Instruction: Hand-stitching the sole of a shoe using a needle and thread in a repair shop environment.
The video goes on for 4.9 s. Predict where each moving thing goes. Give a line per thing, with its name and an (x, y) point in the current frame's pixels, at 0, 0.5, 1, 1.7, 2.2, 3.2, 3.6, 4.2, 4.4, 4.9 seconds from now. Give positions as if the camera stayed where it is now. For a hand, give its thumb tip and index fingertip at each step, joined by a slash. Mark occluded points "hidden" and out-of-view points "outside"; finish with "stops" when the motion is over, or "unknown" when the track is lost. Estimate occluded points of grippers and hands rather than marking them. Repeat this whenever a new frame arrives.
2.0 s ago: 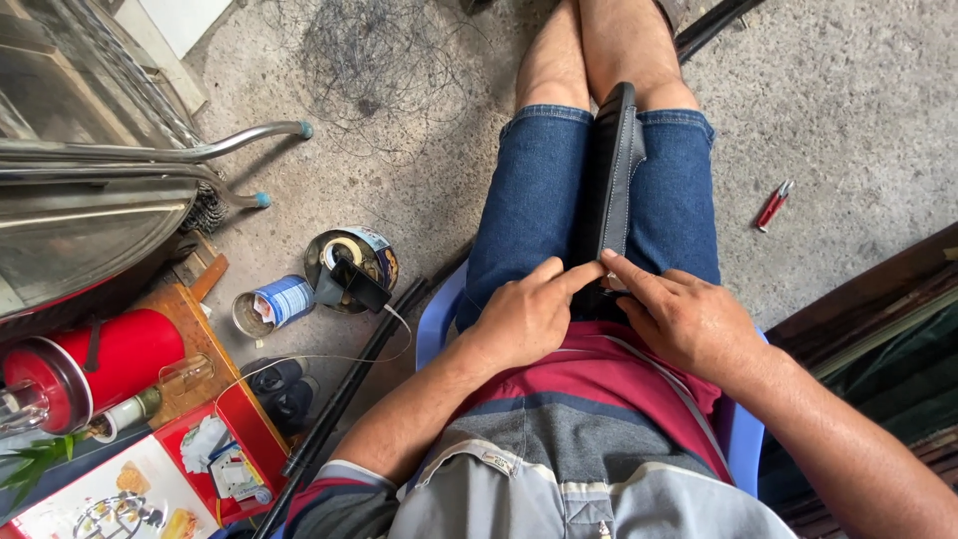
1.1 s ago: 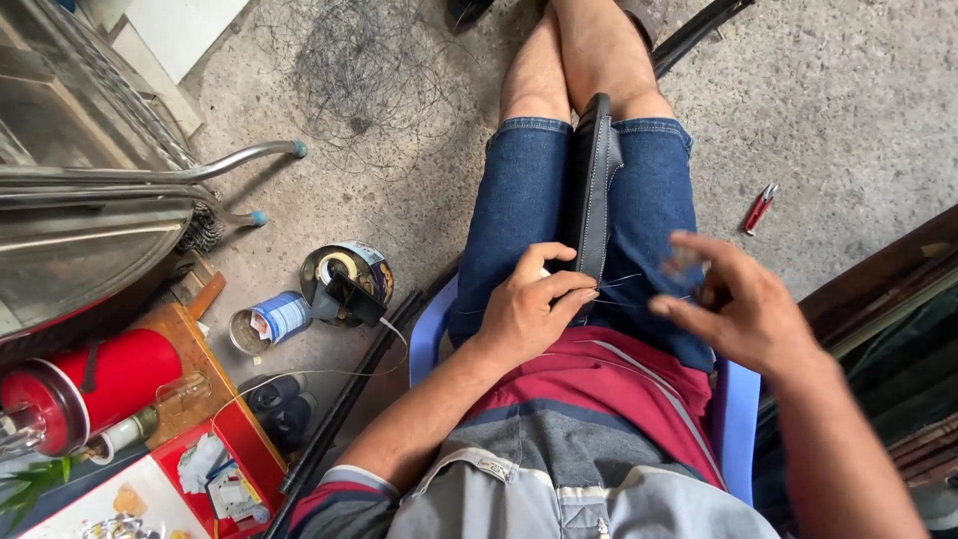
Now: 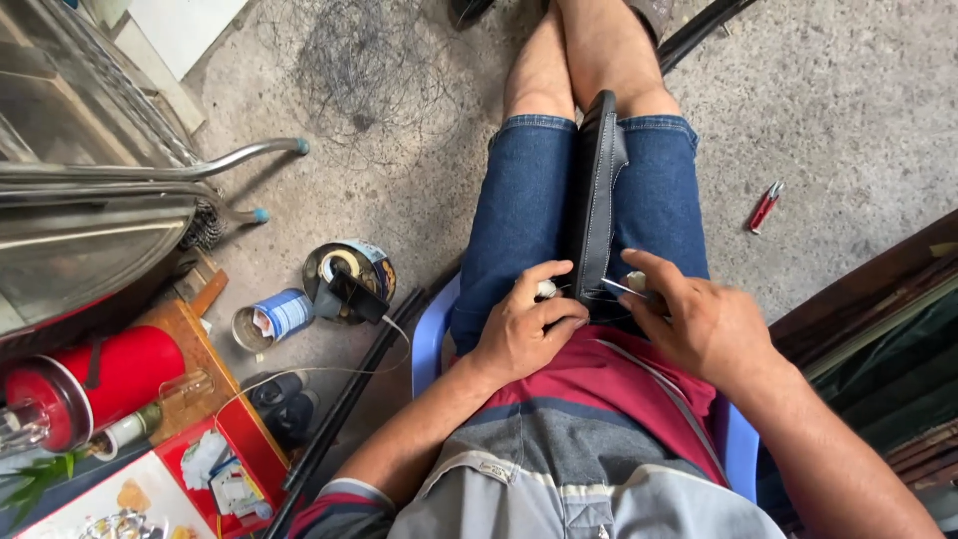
stitching awl: (636, 295) (631, 298) (635, 289) (636, 292) (627, 307) (632, 239) (628, 244) (812, 234) (769, 235) (648, 307)
stitching thread: (590, 293) (592, 292) (593, 294) (598, 313) (565, 291) (583, 294) (582, 294) (623, 288) (631, 285) (478, 255)
white finger tape strip: (635, 280) (624, 287) (615, 294) hidden hidden hidden hidden (766, 230) (727, 236) hidden
left hand: (580, 313)/(583, 309) (584, 315)/(587, 312) (581, 315)/(587, 311) (552, 299)/(562, 275) (545, 308)/(557, 310) (558, 286)/(562, 259) (551, 284)/(564, 257) (364, 237)/(368, 237) (441, 235)/(438, 232) (591, 307)/(592, 241)
right hand: (633, 307)/(632, 249) (618, 312)/(613, 265) (616, 317)/(613, 270) (629, 304)/(624, 273) (613, 327)/(606, 286) (611, 254)/(614, 236) (607, 256)/(612, 239) (780, 250)/(775, 202) (743, 254)/(737, 208) (633, 324)/(637, 301)

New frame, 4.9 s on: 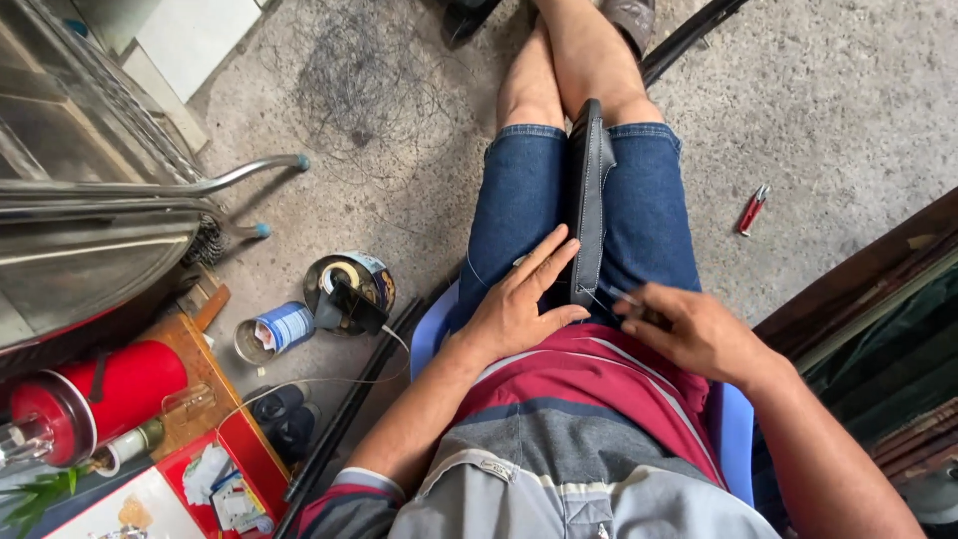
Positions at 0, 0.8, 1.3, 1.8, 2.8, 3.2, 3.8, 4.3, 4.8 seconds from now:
stitching awl: (635, 305) (609, 285) (609, 288) (610, 288) (606, 282) (616, 281) (596, 278) (597, 279) (611, 287)
stitching thread: (591, 296) (591, 296) (591, 296) (591, 296) (591, 296) (591, 296) (563, 284) (573, 282) (599, 284)
left hand: (580, 307)/(578, 243) (575, 303)/(578, 243) (574, 302)/(578, 243) (573, 303)/(578, 245) (590, 301)/(586, 243) (602, 305)/(592, 243) (539, 297)/(549, 291) (571, 297)/(568, 271) (553, 296)/(600, 258)
right hand: (621, 322)/(624, 300) (627, 298)/(595, 277) (632, 302)/(594, 279) (635, 305)/(596, 281) (613, 288)/(605, 281) (619, 285)/(617, 277) (611, 291)/(599, 274) (611, 296)/(595, 276) (631, 305)/(618, 277)

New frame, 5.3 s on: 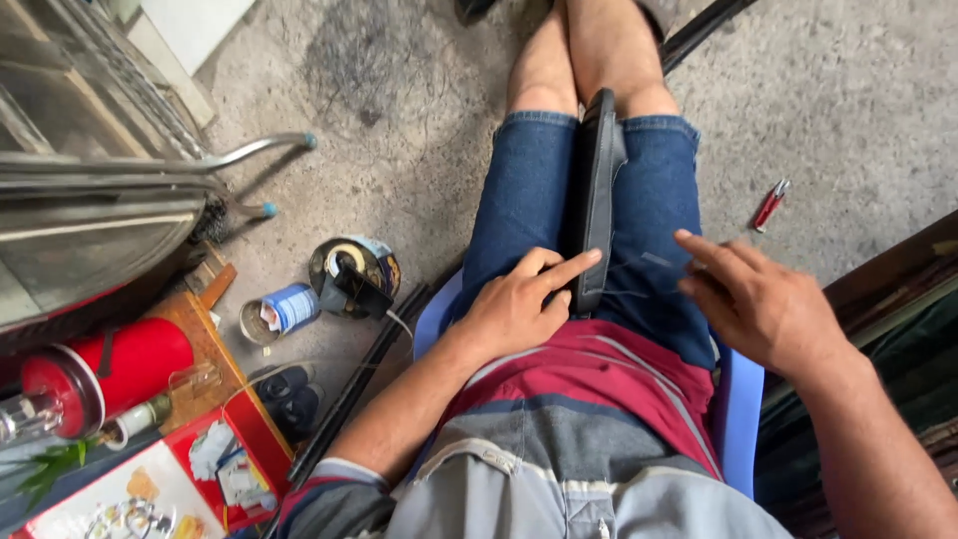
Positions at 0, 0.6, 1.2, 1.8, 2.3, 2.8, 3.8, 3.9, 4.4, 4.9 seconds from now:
stitching awl: (681, 268) (654, 248) (660, 245) (623, 271) (645, 274) (680, 269) (636, 280) (639, 277) (712, 263) (707, 263)
stitching thread: (629, 295) (617, 259) (614, 258) (593, 277) (604, 276) (617, 285) (687, 278) (689, 274) (664, 278) (640, 282)
white finger tape strip: hidden hidden (648, 234) hidden hidden (634, 248) (601, 268) (603, 262) (691, 293) (655, 252)
left hand: (566, 293)/(595, 249) (592, 270)/(594, 263) (592, 270)/(591, 261) (589, 302)/(591, 295) (589, 303)/(590, 295) (589, 270)/(591, 250) (582, 268)/(595, 266) (586, 271)/(601, 270) (627, 292)/(633, 288) (616, 280)/(616, 264)
right hand: (686, 285)/(680, 233) (629, 289)/(642, 216) (627, 267)/(635, 218) (616, 287)/(622, 261) (624, 296)/(625, 260) (669, 310)/(658, 203) (634, 321)/(629, 225) (637, 320)/(635, 222) (711, 265)/(676, 221) (698, 283)/(674, 201)

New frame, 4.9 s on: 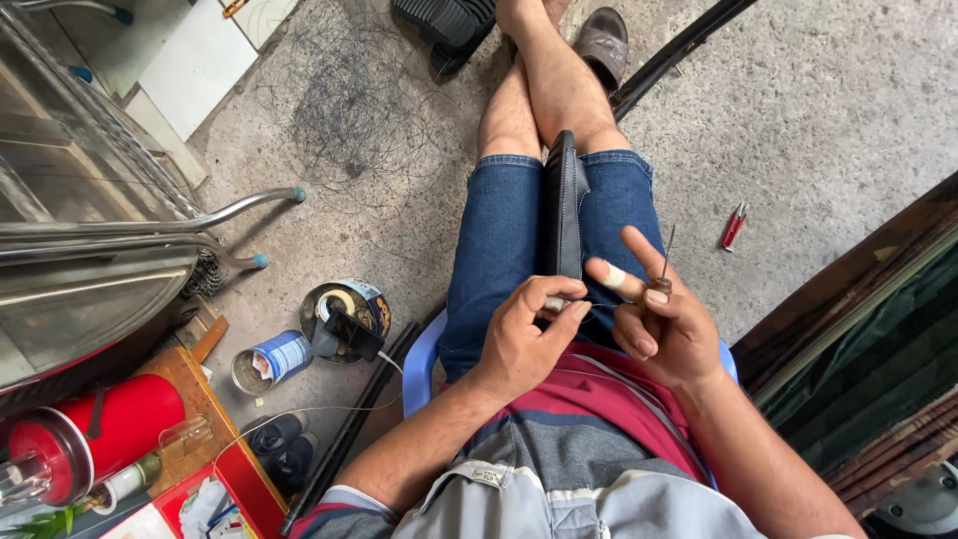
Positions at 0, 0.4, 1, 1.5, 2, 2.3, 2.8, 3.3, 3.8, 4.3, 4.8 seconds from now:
stitching awl: (660, 284) (682, 284) (690, 273) (698, 291) (680, 307) (670, 308) (667, 308) (648, 311) (674, 305) (652, 312) (692, 310)
stitching thread: (603, 305) (616, 305) (532, 296) stops
white finger tape strip: (614, 277) (636, 266) (696, 305) (665, 309) (629, 320) (623, 322) (621, 325) (605, 329) (618, 313) (607, 294) (604, 297)
left hand: (582, 306)/(580, 290) (593, 287)/(590, 270) (659, 311)/(661, 307) (649, 319)/(647, 308) (609, 315)/(627, 309) (607, 318)/(615, 293) (595, 330)/(600, 300) (589, 315)/(610, 307) (585, 320)/(584, 291) (598, 315)/(594, 329) (564, 277)/(575, 279)
right hand: (654, 303)/(625, 231) (692, 296)/(642, 230) (710, 284)/(681, 241) (688, 308)/(676, 241) (652, 325)/(664, 250) (645, 329)/(650, 255) (640, 329)/(645, 255) (623, 324)/(633, 253) (649, 328)/(653, 247) (628, 325)/(648, 246) (654, 317)/(655, 264)

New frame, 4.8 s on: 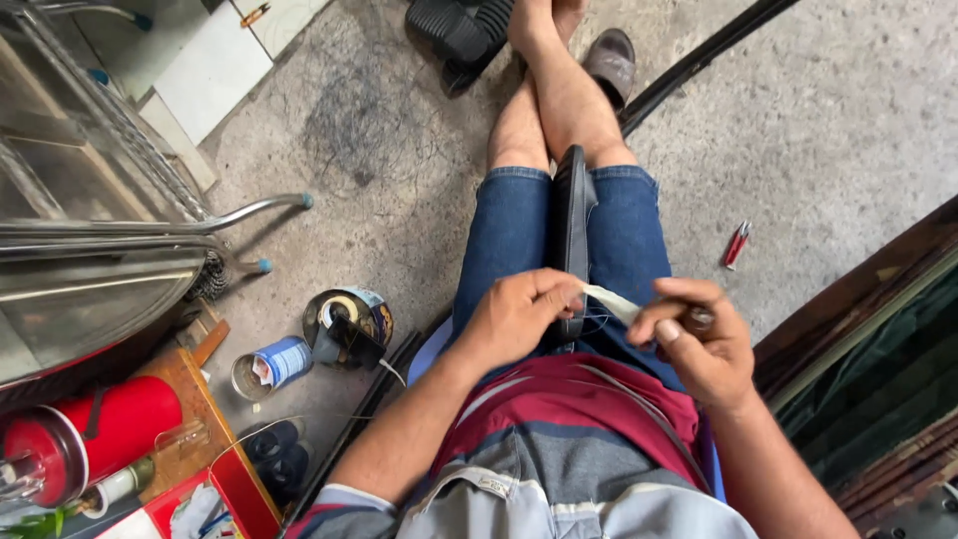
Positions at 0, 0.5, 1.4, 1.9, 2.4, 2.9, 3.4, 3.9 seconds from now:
stitching awl: (698, 317) (662, 304) (602, 322) (614, 316) (626, 309) (637, 303) (601, 316) (583, 310)
stitching thread: (593, 320) (593, 320) (593, 320) (593, 320) (583, 314) (572, 308) (570, 314) (557, 307)
white finger tape strip: (611, 302) (598, 313) (563, 319) hidden hidden hidden hidden hidden
left hand: (572, 282)/(583, 285) (585, 306)/(584, 289) (538, 323)/(548, 312) (303, 350)/(306, 358) (219, 372)/(222, 366) (538, 312)/(544, 297) (566, 318)/(560, 313) (565, 330)/(571, 322)
right hand: (660, 324)/(662, 272) (615, 313)/(627, 273) (572, 320)/(584, 277) (661, 271)/(653, 253) (632, 268)/(643, 256) (605, 306)/(615, 275) (579, 327)/(571, 291) (589, 318)/(596, 302)

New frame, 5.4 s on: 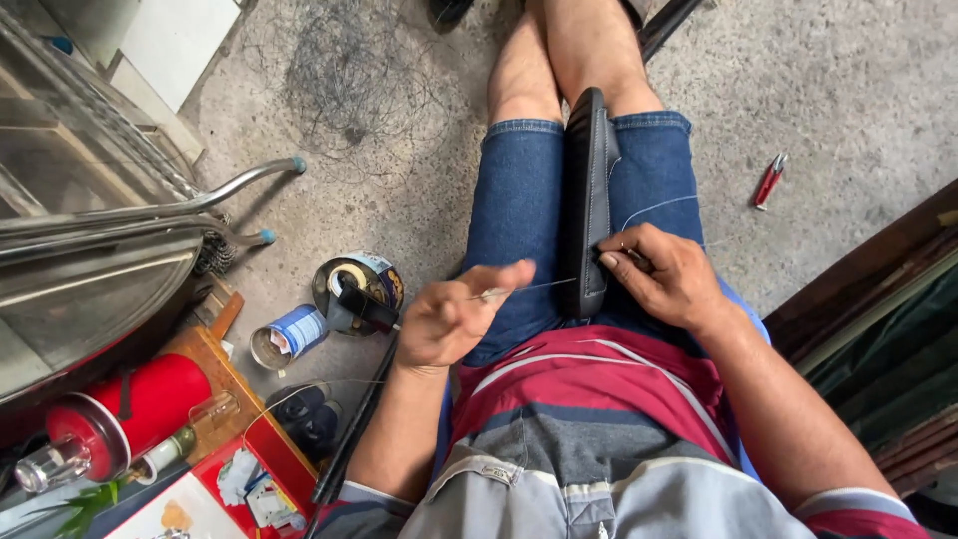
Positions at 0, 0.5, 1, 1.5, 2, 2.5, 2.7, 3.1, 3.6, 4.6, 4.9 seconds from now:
black sandal: (587, 201) (590, 202) (590, 202) (590, 202) (589, 192) (589, 191) (590, 193) (589, 192) (588, 194) (593, 190) (595, 180)
stitching awl: (638, 260) (647, 274) (671, 282) (629, 279) (617, 271) (612, 271) (613, 271) (612, 271) (610, 275) (620, 271) (621, 266)
stitching thread: (551, 283) (659, 220) (620, 285) (679, 206) (679, 206) (679, 206) (679, 206) (679, 206) (679, 206) hidden hidden
left hand: (466, 305)/(482, 324) (567, 296)/(574, 248) (526, 287)/(533, 245) (558, 291)/(549, 229) (581, 300)/(580, 233) (583, 301)/(582, 233) (582, 301)/(581, 234) (581, 300)/(580, 234) (581, 300)/(580, 234) (595, 298)/(589, 234) (607, 296)/(599, 234)
right hand: (604, 256)/(601, 243) (622, 272)/(619, 255) (646, 291)/(637, 262) (651, 297)/(616, 255) (632, 285)/(602, 263) (627, 289)/(605, 266) (624, 290)/(596, 257) (624, 285)/(606, 267) (632, 286)/(601, 268) (630, 281)/(610, 240) (630, 277)/(612, 235)

